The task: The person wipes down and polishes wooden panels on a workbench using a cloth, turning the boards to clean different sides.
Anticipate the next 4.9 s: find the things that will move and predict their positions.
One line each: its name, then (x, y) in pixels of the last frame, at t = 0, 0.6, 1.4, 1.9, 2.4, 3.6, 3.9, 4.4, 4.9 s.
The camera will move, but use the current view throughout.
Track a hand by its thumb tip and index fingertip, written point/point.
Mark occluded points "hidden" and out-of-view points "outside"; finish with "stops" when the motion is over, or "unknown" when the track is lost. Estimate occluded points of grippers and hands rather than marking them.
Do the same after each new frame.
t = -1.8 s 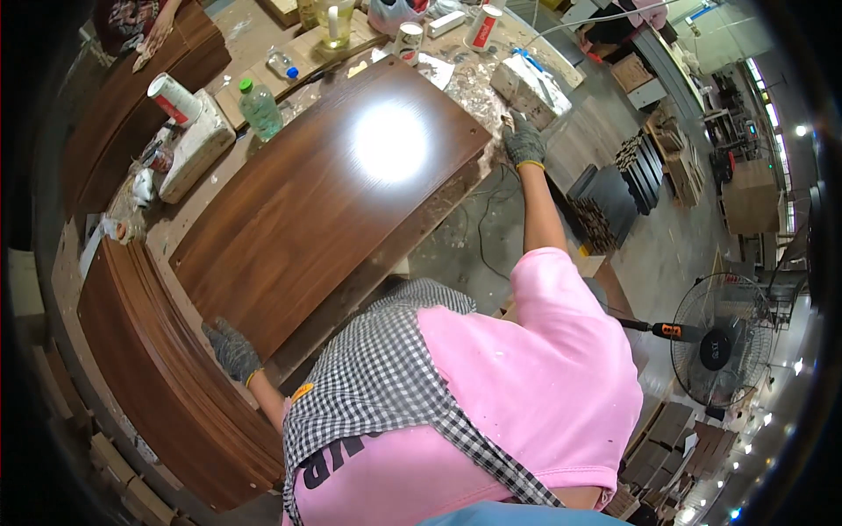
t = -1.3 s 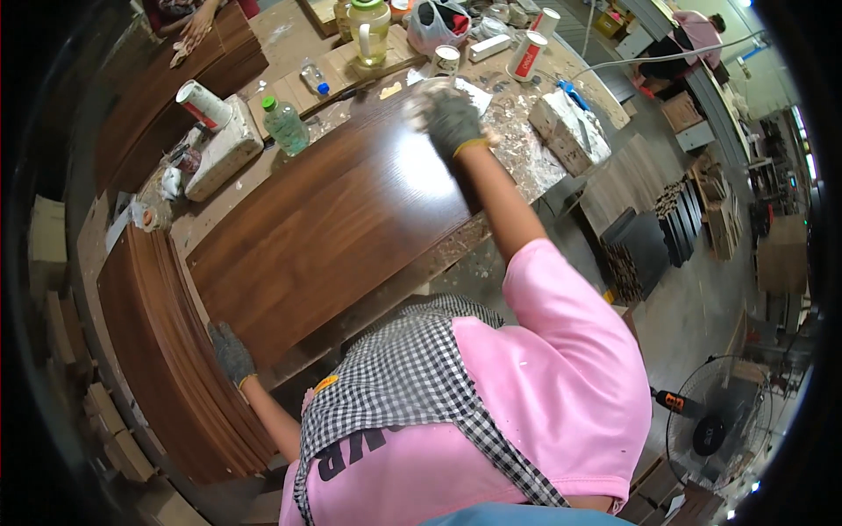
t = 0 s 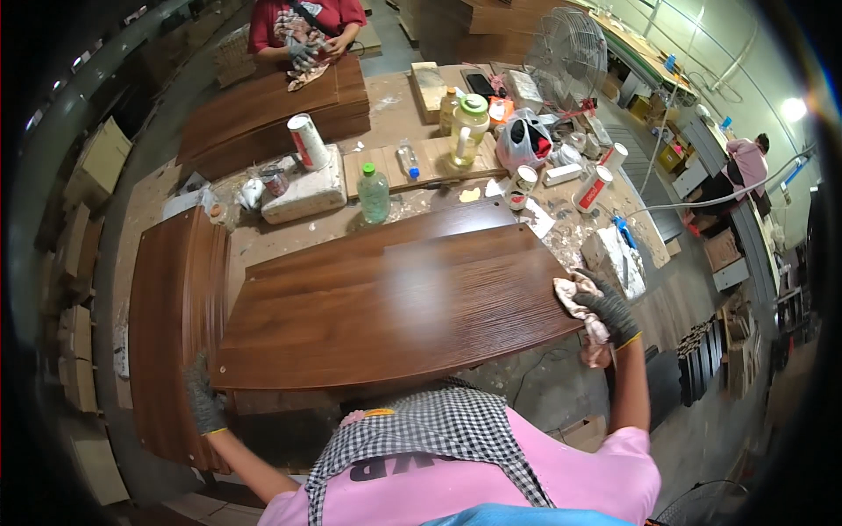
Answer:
brown wooden panel: (401, 305) (363, 277) (374, 236) (380, 257) (388, 244) (401, 304) (391, 299) (386, 310) (386, 310)
stained white cloth: (581, 310) (636, 197) (197, 227) (325, 186) (576, 206) (547, 246) (545, 198) (235, 292) (370, 233)
left hand: (193, 368)/(204, 355) (173, 334)/(179, 310) (199, 247)/(205, 245) (192, 262)/(170, 265) (178, 271)/(185, 257) (244, 314)/(241, 320) (240, 311)/(242, 313) (229, 309)/(237, 318) (226, 317)/(233, 317)
right hand: (574, 301)/(575, 275) (608, 164)/(599, 159) (166, 261)/(161, 252) (320, 201)/(328, 171) (589, 202)/(601, 186) (549, 236)/(556, 227) (547, 200)/(548, 184) (233, 313)/(232, 297) (377, 255)/(371, 229)

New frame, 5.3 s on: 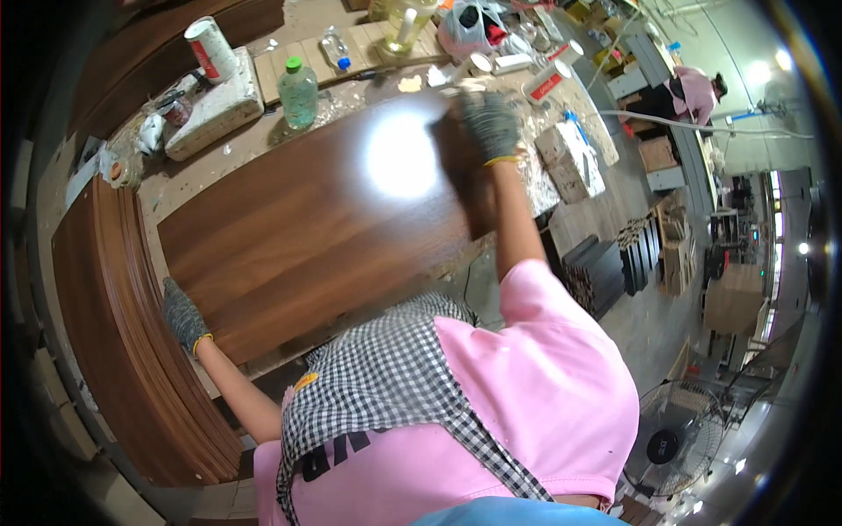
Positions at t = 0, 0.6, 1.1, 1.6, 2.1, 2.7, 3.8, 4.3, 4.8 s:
stained white cloth: (471, 105) (532, 178) (556, 192) (271, 228) (220, 282) (452, 103) (399, 44) (289, 49) (360, 95)
green plastic bottle with green cap: (299, 93) (299, 93) (299, 93) (299, 93) (299, 93) (299, 93) (299, 93) (291, 90) (333, 52)
left hand: (168, 278)/(170, 282) (162, 278)/(161, 276) (165, 270)/(156, 271) (152, 253)/(168, 263) (168, 263)/(171, 253) (174, 263)/(167, 258) (161, 251)/(168, 258) (162, 259)/(161, 261) (169, 259)/(166, 262)
right hand: (458, 116)/(466, 103) (500, 174)/(510, 169) (553, 182)/(564, 171) (293, 276)/(272, 235) (241, 311)/(223, 301) (399, 109)/(404, 88) (402, 50)/(400, 35) (279, 62)/(290, 47) (388, 39)/(373, 42)

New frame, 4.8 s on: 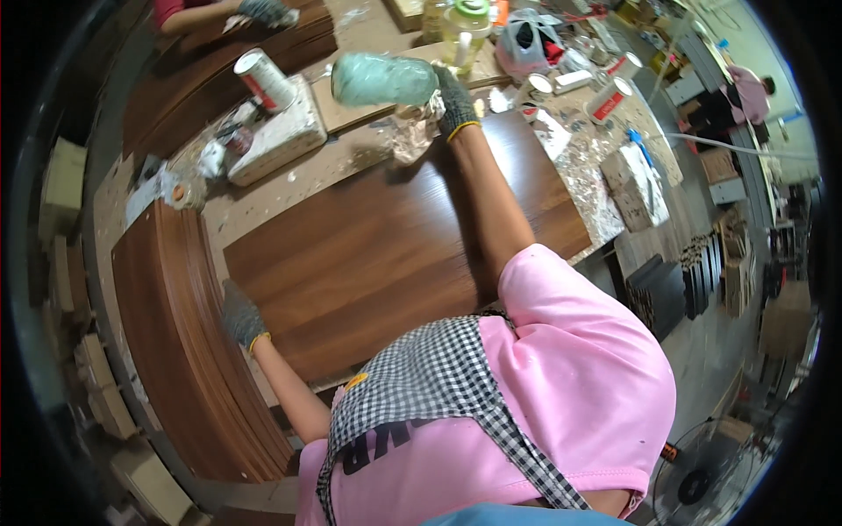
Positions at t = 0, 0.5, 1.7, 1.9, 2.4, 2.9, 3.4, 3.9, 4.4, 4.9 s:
stained white cloth: (416, 129) (336, 76) (291, 227) (256, 249) (449, 167) (576, 129) (578, 180) stops
green plastic bottle with green cap: (384, 80) (360, 124) stops
small piece of sandpaper: hidden hidden hidden hidden hidden hidden (536, 115) (548, 111) (519, 99) (522, 100)
right hand: (438, 65)/(424, 68) (356, 88)/(364, 65) (280, 252)/(266, 232) (252, 287)/(237, 271) (429, 182)/(430, 165) (581, 123)/(582, 124) (523, 129)/(541, 119) (555, 108)/(546, 112) (518, 104)/(522, 94) (414, 141)/(416, 138)

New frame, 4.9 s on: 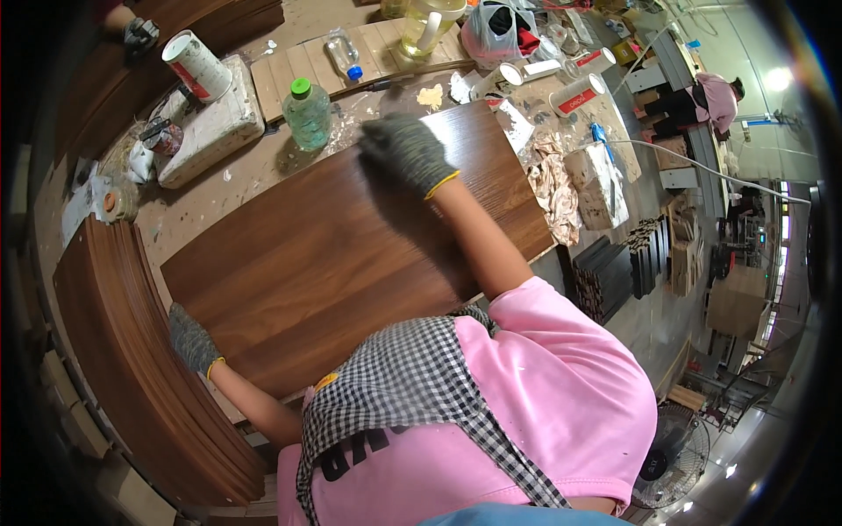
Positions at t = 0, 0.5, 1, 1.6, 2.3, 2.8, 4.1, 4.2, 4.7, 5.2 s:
stained white cloth: (553, 191) (553, 191) (553, 191) (553, 191) (553, 191) (553, 191) (499, 138) (511, 141) (360, 188) (433, 152)
small piece of sandpaper: (490, 93) (494, 95) hidden hidden hidden (512, 123) hidden hidden hidden hidden
right hand: (369, 139)/(370, 134) (495, 94)/(501, 86) (229, 212)/(233, 208) (223, 221)/(224, 218) (389, 127)/(403, 124) (507, 128)/(515, 122) (489, 98)/(485, 99) (504, 105)/(503, 91) (336, 168)/(348, 149) (435, 142)/(428, 131)

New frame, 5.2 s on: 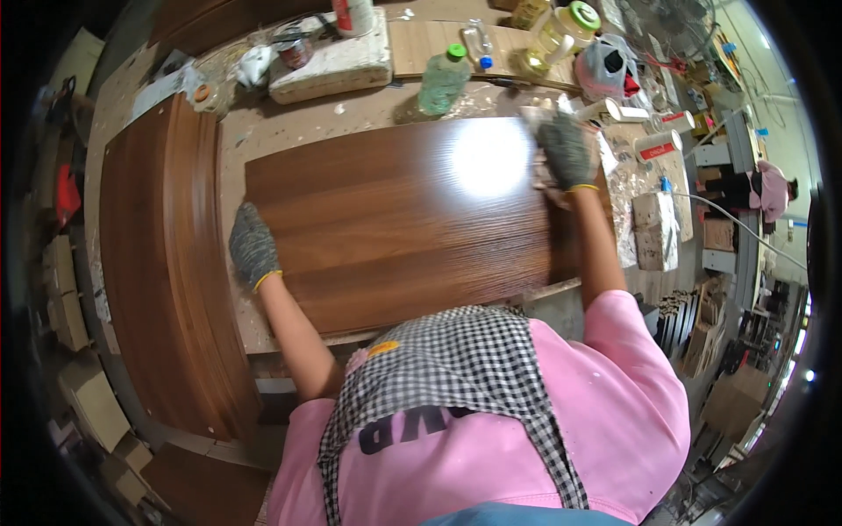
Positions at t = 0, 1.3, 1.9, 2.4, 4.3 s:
stained white cloth: (550, 151) (501, 193) (593, 171) (258, 295) (583, 180)
left hand: (252, 209)/(248, 207) (242, 194)/(240, 200) (257, 175)/(260, 178) (166, 325)/(168, 290) (246, 200)/(247, 205)
right hand: (546, 147)/(542, 136) (473, 212)/(478, 181) (593, 153)/(597, 145) (250, 335)/(245, 324) (580, 167)/(595, 163)

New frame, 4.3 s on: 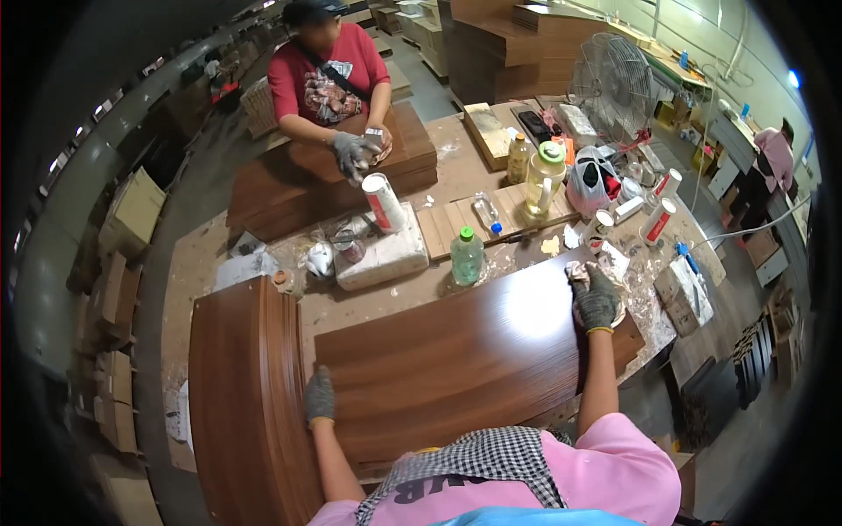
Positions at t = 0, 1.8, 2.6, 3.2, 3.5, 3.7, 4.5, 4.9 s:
brown wooden panel: (474, 362) (479, 352) (457, 346) (458, 354) (449, 357) (453, 344) (473, 337) (473, 353)
stained white cloth: (589, 289) (610, 240) (635, 245) (277, 288) (437, 281) (634, 239) (719, 258) (669, 316)
left hand: (324, 364)/(323, 370) (242, 350)/(234, 338) (248, 338)/(256, 323) (248, 308)/(257, 301) (251, 328)/(255, 315) (248, 342)/(258, 327) (248, 409)/(266, 408) (291, 416)/(298, 403)
right hand: (584, 280)/(595, 270) (610, 258)/(629, 219) (623, 231)/(626, 217) (231, 353)/(228, 330) (435, 293)/(439, 261) (641, 227)/(648, 208) (749, 264)/(733, 228) (682, 301)/(669, 285)

